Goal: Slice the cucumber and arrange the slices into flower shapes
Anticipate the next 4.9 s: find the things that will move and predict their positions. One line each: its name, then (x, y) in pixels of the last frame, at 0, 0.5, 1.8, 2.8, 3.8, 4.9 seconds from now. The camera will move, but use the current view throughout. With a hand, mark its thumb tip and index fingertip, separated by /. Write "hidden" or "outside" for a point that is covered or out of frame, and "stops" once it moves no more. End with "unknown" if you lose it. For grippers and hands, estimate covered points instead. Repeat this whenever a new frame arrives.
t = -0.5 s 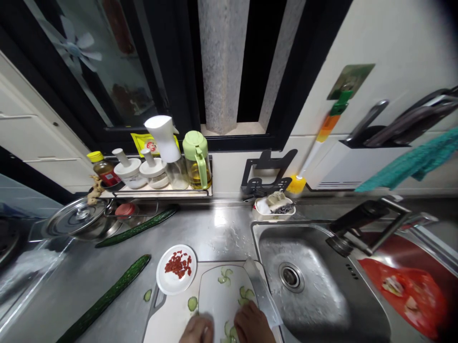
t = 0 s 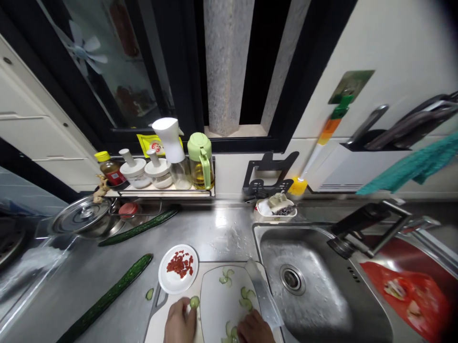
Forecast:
thin cucumber slice: (194, 302) (196, 302) hidden (207, 308) (205, 308) hidden
thin cucumber slice: hidden hidden (195, 305) hidden (196, 301) (203, 313)
left hand: (192, 303)/(189, 302) (192, 304)/(192, 307) (217, 311)/(215, 308) (200, 304)/(202, 309) (192, 300)/(193, 301) (203, 309)/(201, 314)
right hand: (244, 335)/(240, 335) (241, 336)/(239, 335) (221, 321)/(217, 320) (219, 296)/(215, 302) (223, 310)/(214, 302) (216, 315)/(209, 309)

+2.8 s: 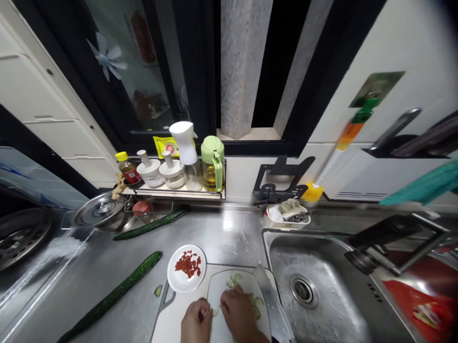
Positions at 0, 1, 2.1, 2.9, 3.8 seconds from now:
thin cucumber slice: hidden (203, 304) (210, 315) (219, 308) (217, 308)
left hand: (207, 307)/(208, 312) (199, 302)/(199, 303) (210, 312)/(208, 316) (219, 306)/(217, 303) (212, 298)/(218, 305)
right hand: (226, 301)/(222, 306) (229, 316)/(221, 306) (223, 319)/(216, 312) (225, 319)/(225, 321) (226, 314)/(221, 316)

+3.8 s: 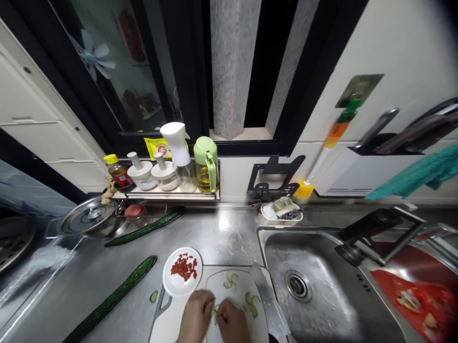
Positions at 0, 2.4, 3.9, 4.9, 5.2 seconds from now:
left hand: (209, 299)/(215, 306) (190, 277)/(190, 290) (209, 307)/(211, 317) (186, 277)/(190, 280) (189, 271)/(192, 276)
right hand: (223, 315)/(219, 317) (232, 320)/(226, 321) (225, 320)/(218, 320) (226, 319)/(219, 322) (228, 323)/(222, 326)

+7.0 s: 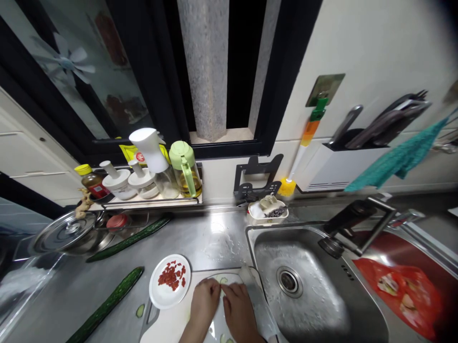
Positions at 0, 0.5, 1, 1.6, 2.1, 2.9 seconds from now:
left hand: (216, 284)/(219, 295) (210, 287)/(216, 296) (176, 282)/(181, 284) (176, 278)/(181, 286) (226, 304)/(231, 311) (236, 309)/(241, 319)
right hand: (230, 298)/(219, 287) (230, 300)/(221, 288) (228, 315)/(219, 307) (229, 331)/(220, 323) (251, 327)/(241, 319) (250, 319)/(240, 308)

